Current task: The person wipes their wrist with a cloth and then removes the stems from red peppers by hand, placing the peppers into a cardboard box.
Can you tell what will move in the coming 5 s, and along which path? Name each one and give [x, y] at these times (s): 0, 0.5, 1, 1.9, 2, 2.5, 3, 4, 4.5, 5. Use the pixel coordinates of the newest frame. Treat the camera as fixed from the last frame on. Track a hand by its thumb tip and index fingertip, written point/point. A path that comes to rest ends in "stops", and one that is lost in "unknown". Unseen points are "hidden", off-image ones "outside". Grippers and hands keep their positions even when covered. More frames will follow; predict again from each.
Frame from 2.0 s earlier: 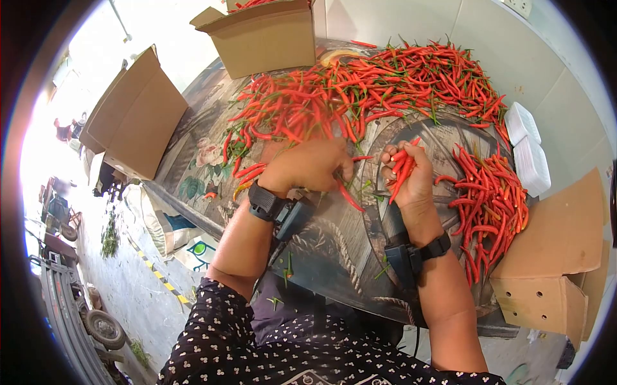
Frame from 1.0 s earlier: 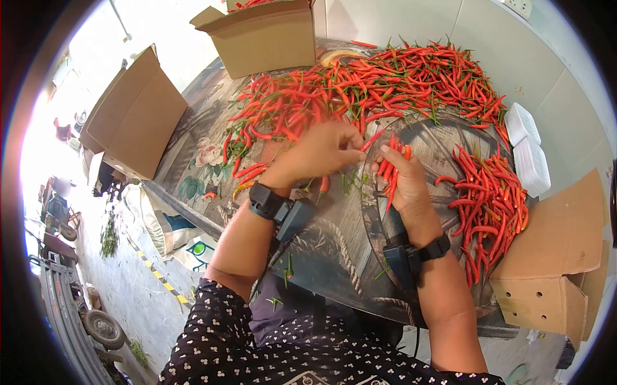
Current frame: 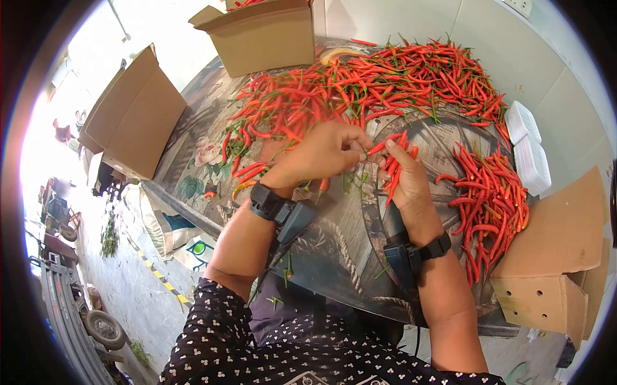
bunch of red peppers: [396, 168] [392, 167] [451, 134] hidden hidden hidden hidden hidden hidden hidden
red pepper: hidden hidden hidden [354, 147] [359, 142] [372, 142] [375, 137] [390, 137] [386, 136] [384, 137]
red pepper: hidden hidden hidden hidden hidden hidden hidden hidden [351, 139] [371, 120]
left hand: [362, 159]/[369, 155] [356, 150]/[357, 150] [345, 151]/[340, 151] [342, 159]/[342, 144] [346, 156]/[346, 145] [352, 156]/[348, 155] [353, 147]/[351, 148] [345, 136]/[343, 138] [333, 145]/[326, 139] [355, 130]/[351, 129]
right hand: [390, 141]/[390, 141] [388, 141]/[388, 140] [445, 121]/[447, 124] [397, 141]/[402, 143] [365, 147]/[368, 150] [376, 133]/[375, 137] [378, 128]/[378, 134] [399, 124]/[392, 123] [388, 118]/[380, 116] [365, 122]/[363, 117]

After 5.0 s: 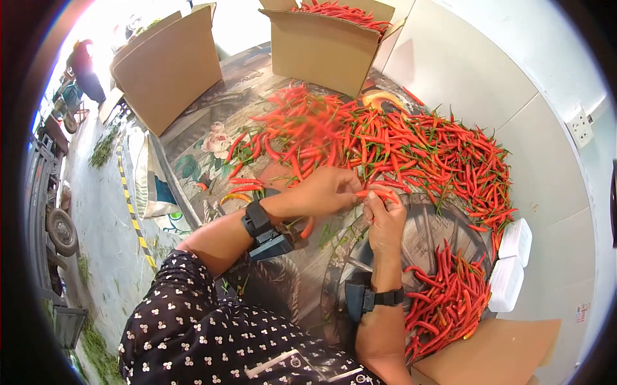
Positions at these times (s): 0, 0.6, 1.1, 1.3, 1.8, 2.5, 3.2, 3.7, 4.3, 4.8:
curved orange-red pepper: [308, 227] [308, 227] [308, 227] [308, 227] [344, 209] [369, 196] [367, 196] [371, 194] [377, 210] hidden
left hand: [356, 198]/[353, 194] [350, 195]/[346, 194] [347, 202]/[345, 198] [313, 212]/[322, 205] [329, 196]/[332, 189] [344, 204]/[338, 201] [345, 204]/[340, 200] [349, 208]/[343, 203] [340, 176]/[339, 171] [331, 203]/[335, 196]
right hand: [370, 193]/[371, 186] [375, 193]/[373, 185] [388, 191]/[378, 191] [396, 191]/[387, 194] [359, 200]/[358, 198] [365, 195]/[363, 188] [365, 195]/[362, 189] [371, 194]/[364, 190] [384, 194]/[379, 193] [373, 194]/[370, 196]

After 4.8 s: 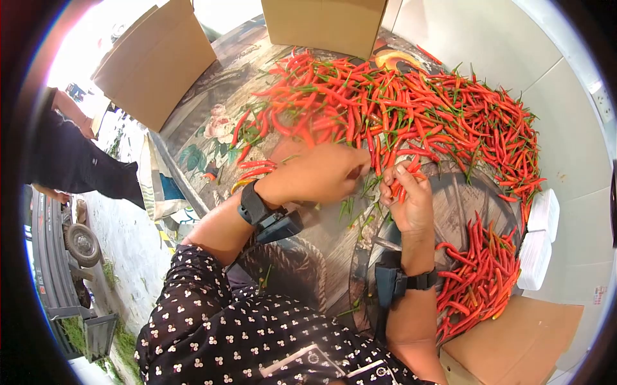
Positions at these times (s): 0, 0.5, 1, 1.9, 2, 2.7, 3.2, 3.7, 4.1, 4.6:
red pepper: hidden [389, 169] [387, 166] [391, 164] [390, 168] [388, 183] hidden hidden hidden hidden
red pepper: hidden hidden hidden hidden hidden [336, 166] [387, 169] stops
left hand: [353, 181]/[357, 173] [366, 172]/[368, 166] [363, 170]/[360, 166] [353, 167]/[338, 169] [346, 150]/[328, 152] [338, 154]/[339, 142] [372, 181]/[370, 172] [361, 181]/[360, 175] [358, 174]/[362, 171] [355, 164]/[359, 163]
right hand: [400, 167]/[396, 169] [402, 165]/[400, 163] [402, 166]/[399, 157] [415, 164]/[407, 156] [415, 162]/[403, 159] [410, 163]/[393, 167] [384, 172]/[379, 168] [412, 161]/[409, 159] [398, 166]/[397, 159] [390, 170]/[393, 160]

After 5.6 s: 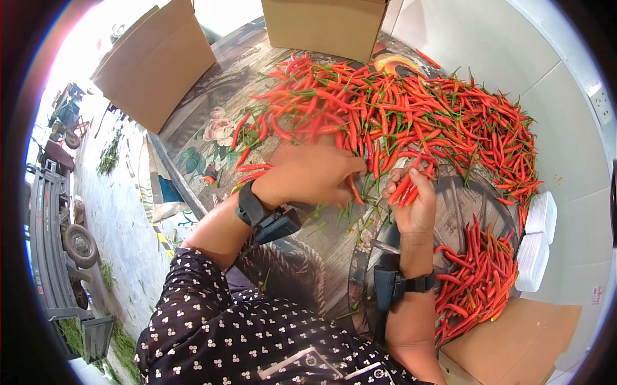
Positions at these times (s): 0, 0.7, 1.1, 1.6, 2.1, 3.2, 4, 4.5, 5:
orange pepper: [355, 190] [383, 165] [385, 175] [380, 174] [396, 170] hidden hidden hidden hidden
red pepper: hidden hidden hidden hidden hidden [378, 177] [391, 173] [397, 185] hidden
red pepper: hidden hidden hidden hidden hidden hidden hidden [324, 196] [376, 161]
left hand: [345, 191]/[350, 177] [365, 178]/[362, 172] [366, 179]/[366, 178] [363, 171]/[358, 168] [351, 168]/[337, 167] [353, 179]/[365, 173] [345, 160]/[348, 161] [334, 167]/[339, 147] [353, 169]/[358, 164]
right hand: [413, 169]/[408, 168] [389, 174]/[389, 167] [399, 170]/[397, 167] [391, 173]/[391, 168] [410, 169]/[407, 167] [396, 171]/[391, 168] [410, 170]/[405, 168] [413, 167]/[408, 170] [402, 172]/[396, 170]

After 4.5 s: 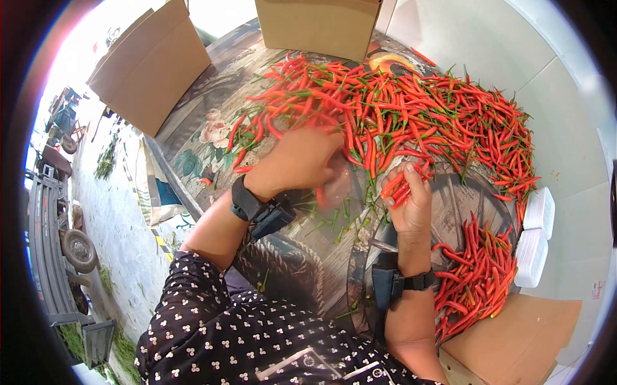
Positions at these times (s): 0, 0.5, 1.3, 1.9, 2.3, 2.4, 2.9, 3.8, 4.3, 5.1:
red pepper: [321, 195] [372, 160] [380, 171] [370, 172] [387, 167] [396, 173] hidden hidden hidden hidden
red pepper with yellow end: hidden hidden hidden hidden hidden hidden [333, 188] [385, 169] [390, 167] [403, 169]
left hand: [330, 167]/[335, 146] [349, 169]/[354, 164] [351, 175]/[363, 169] [342, 161]/[348, 157] [350, 174]/[350, 171] [344, 173]/[341, 165] [349, 158]/[360, 150] [358, 172]/[358, 168] [346, 170]/[338, 165] [337, 183]/[346, 177]
right hand: [409, 166]/[404, 169] [398, 170]/[392, 168] unknown

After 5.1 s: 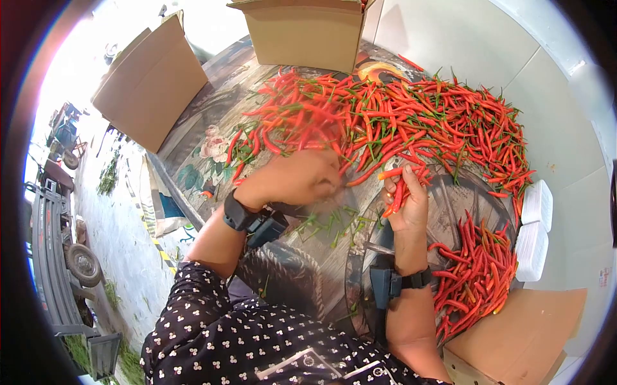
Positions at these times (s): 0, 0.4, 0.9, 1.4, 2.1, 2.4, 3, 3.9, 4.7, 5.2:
red pepper with yellow end: [392, 173] [382, 192] [387, 192] [380, 191] [392, 188] [395, 190] hidden hidden hidden hidden
red pepper: hidden [336, 173] [386, 172] [379, 172] [388, 171] [389, 177] [378, 187] [381, 184] hidden hidden
red pepper: hidden hidden hidden hidden hidden hidden hidden hidden [404, 180] [396, 168]
left hand: [329, 190]/[338, 184] [345, 147]/[352, 151] [360, 177]/[362, 176] [354, 174]/[346, 172] [348, 188]/[341, 181] [336, 189]/[340, 180] [351, 179]/[348, 175] [346, 168]/[338, 167] [389, 179]/[393, 172] [379, 174]/[377, 170]
right hand: [408, 167]/[404, 169] [394, 171]/[383, 173] [396, 171]/[389, 167] [388, 170]/[386, 165] [404, 168]/[400, 166] [407, 168]/[401, 170] [389, 171]/[386, 166] [400, 173]/[399, 168] [451, 175]/[444, 175] [404, 168]/[403, 164]

